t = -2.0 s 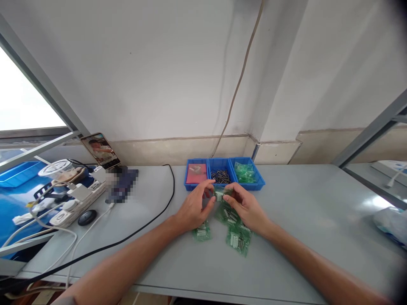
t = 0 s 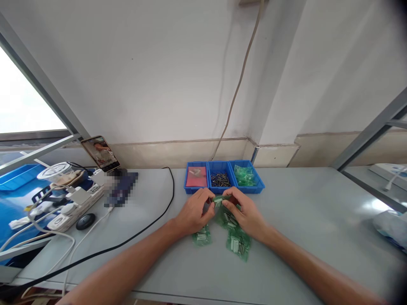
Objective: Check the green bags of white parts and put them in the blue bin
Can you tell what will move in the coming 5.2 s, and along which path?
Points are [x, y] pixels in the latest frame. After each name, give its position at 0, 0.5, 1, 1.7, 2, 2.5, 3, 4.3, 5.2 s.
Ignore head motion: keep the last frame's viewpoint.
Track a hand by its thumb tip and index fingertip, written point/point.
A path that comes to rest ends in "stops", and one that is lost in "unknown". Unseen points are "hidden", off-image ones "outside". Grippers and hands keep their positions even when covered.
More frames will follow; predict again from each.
left hand: [214, 205]/[215, 205] [215, 205]/[216, 205] [217, 205]/[215, 205] [216, 202]/[214, 203] [216, 203]/[216, 201] [216, 203]/[216, 198] [217, 206]/[220, 192] [219, 206]/[218, 198] [221, 210]/[219, 192]
right hand: [225, 199]/[223, 201] [225, 199]/[223, 200] [224, 199]/[223, 200] [226, 198]/[225, 194] [226, 197]/[226, 193] [227, 196]/[227, 193] [227, 195]/[232, 195] [224, 199]/[222, 194] [227, 195]/[237, 208]

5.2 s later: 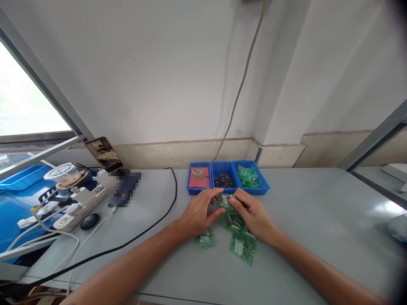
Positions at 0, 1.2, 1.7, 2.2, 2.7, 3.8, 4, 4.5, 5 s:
left hand: [224, 212]/[223, 193] [225, 212]/[220, 196] [224, 210]/[222, 197] [220, 205]/[218, 209] [220, 205]/[216, 209] [219, 203]/[218, 204] [218, 203]/[218, 204] [217, 202]/[217, 206] [221, 208]/[221, 203]
right hand: [231, 197]/[241, 210] [226, 203]/[233, 210] [225, 204]/[236, 212] [226, 201]/[230, 204] [229, 199]/[230, 207] [228, 202]/[234, 211] [226, 206]/[228, 208] [227, 202]/[224, 199] [226, 203]/[226, 205]

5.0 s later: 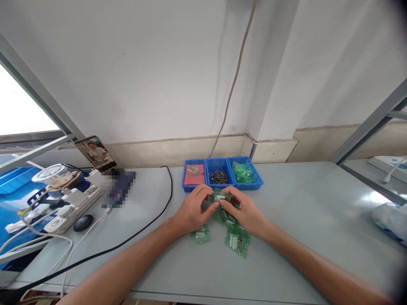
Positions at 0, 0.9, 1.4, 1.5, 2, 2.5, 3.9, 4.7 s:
green bag of white parts: [219, 197] [218, 197] [218, 194] [220, 196] [221, 198] [223, 197] [224, 196] [233, 202]
left hand: [216, 204]/[216, 199] [215, 202]/[215, 201] [214, 198]/[211, 202] [215, 199]/[212, 203] [218, 202]/[214, 203] [216, 202]/[214, 204] [215, 203]/[218, 202] [224, 219]/[209, 221]
right hand: [221, 199]/[221, 201] [220, 198]/[219, 198] [220, 199]/[219, 195] [220, 200]/[218, 198] [219, 200]/[221, 202] [220, 199]/[228, 202] [225, 195]/[221, 196] [243, 180]/[240, 179]

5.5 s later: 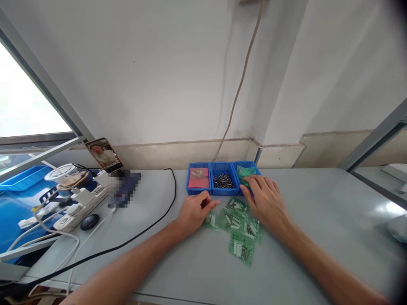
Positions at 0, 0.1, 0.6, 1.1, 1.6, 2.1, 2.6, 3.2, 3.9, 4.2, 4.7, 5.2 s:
green bag of white parts: [211, 220] [211, 219] [212, 221] [213, 217] [219, 206] [222, 201] [225, 204] stops
left hand: [218, 201]/[207, 208] [218, 201]/[208, 208] [219, 203]/[209, 209] [214, 196]/[205, 206] [220, 204]/[216, 204] [222, 205]/[219, 205] [223, 208]/[223, 207] stops
right hand: [241, 187]/[243, 184] [240, 188]/[243, 187] [237, 190]/[243, 190] [228, 204]/[229, 202] [228, 204]/[227, 208] [229, 202]/[229, 208] [233, 207]/[230, 206] stops

